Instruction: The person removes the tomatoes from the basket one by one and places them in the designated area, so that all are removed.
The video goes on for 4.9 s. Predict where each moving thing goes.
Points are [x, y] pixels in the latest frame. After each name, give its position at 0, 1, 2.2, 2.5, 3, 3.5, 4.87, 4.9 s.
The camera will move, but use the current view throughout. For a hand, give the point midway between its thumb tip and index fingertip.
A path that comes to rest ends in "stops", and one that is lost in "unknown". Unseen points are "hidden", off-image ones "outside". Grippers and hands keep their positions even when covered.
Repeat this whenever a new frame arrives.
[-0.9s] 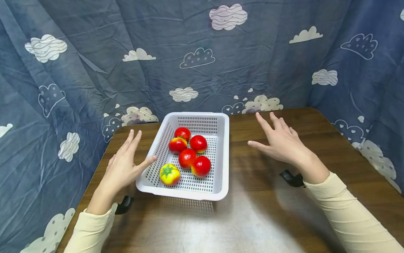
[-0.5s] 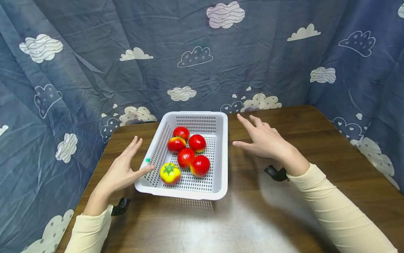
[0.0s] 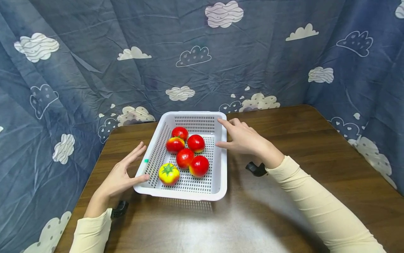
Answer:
red and yellow tomato: [196, 143] [196, 143] [193, 142] [193, 141] [193, 140] [194, 140] [200, 127] [200, 126]
right hand: [223, 131] [205, 131] [197, 142] [197, 141] [199, 139] [200, 139] [204, 126] [205, 125]

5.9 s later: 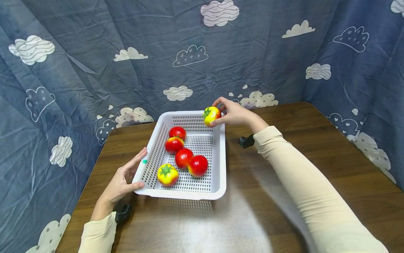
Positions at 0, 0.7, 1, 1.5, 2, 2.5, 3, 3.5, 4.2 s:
red and yellow tomato: [212, 117] [223, 112] [229, 111] [237, 119] [240, 128] stops
right hand: [218, 116] [230, 112] [236, 112] [244, 118] [247, 127] [248, 127] [249, 128] [249, 128] [250, 120]

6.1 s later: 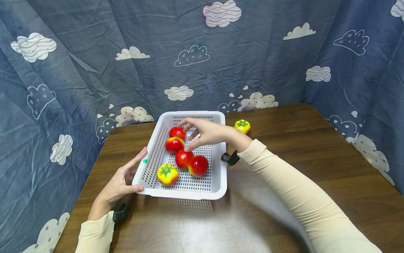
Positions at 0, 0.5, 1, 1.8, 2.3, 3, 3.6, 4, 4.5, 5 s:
red and yellow tomato: [168, 175] [168, 175] [167, 174] [164, 178] [164, 177] [163, 178] [166, 176] [169, 170] [174, 165] [181, 158]
right hand: [188, 138] [174, 157] [172, 170] [171, 173] [170, 174] [168, 177] [169, 175] [173, 169] [179, 163] [186, 155]

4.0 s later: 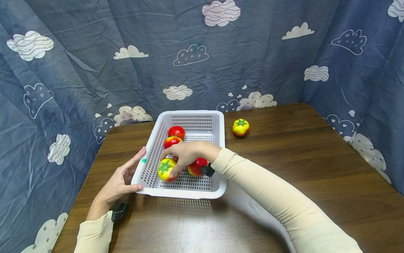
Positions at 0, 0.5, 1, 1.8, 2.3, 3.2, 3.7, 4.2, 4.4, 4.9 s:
red and yellow tomato: [168, 170] [174, 165] [181, 157] [192, 147] [197, 143] [206, 135] [211, 132] [215, 129] [216, 129] [220, 126]
right hand: [172, 168] [178, 162] [185, 155] [197, 145] [202, 141] [212, 132] [216, 129] [220, 127] [221, 126] [225, 124]

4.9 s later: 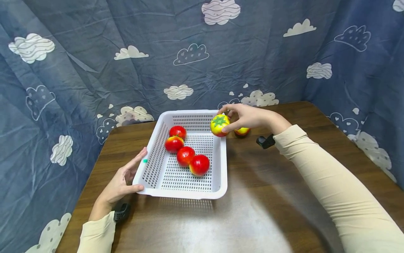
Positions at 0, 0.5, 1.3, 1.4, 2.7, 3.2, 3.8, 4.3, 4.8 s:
red and yellow tomato: [220, 125] [236, 121] [254, 122] [256, 122] [262, 127] stops
right hand: [225, 123] [240, 121] [258, 121] [259, 121] [266, 126] [266, 127] [267, 126] stops

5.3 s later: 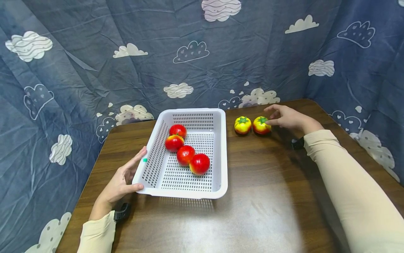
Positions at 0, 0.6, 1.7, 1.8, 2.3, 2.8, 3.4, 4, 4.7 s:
right hand: [270, 118] [256, 114] [219, 130] [216, 134] [204, 153] [201, 161] [205, 161] stops

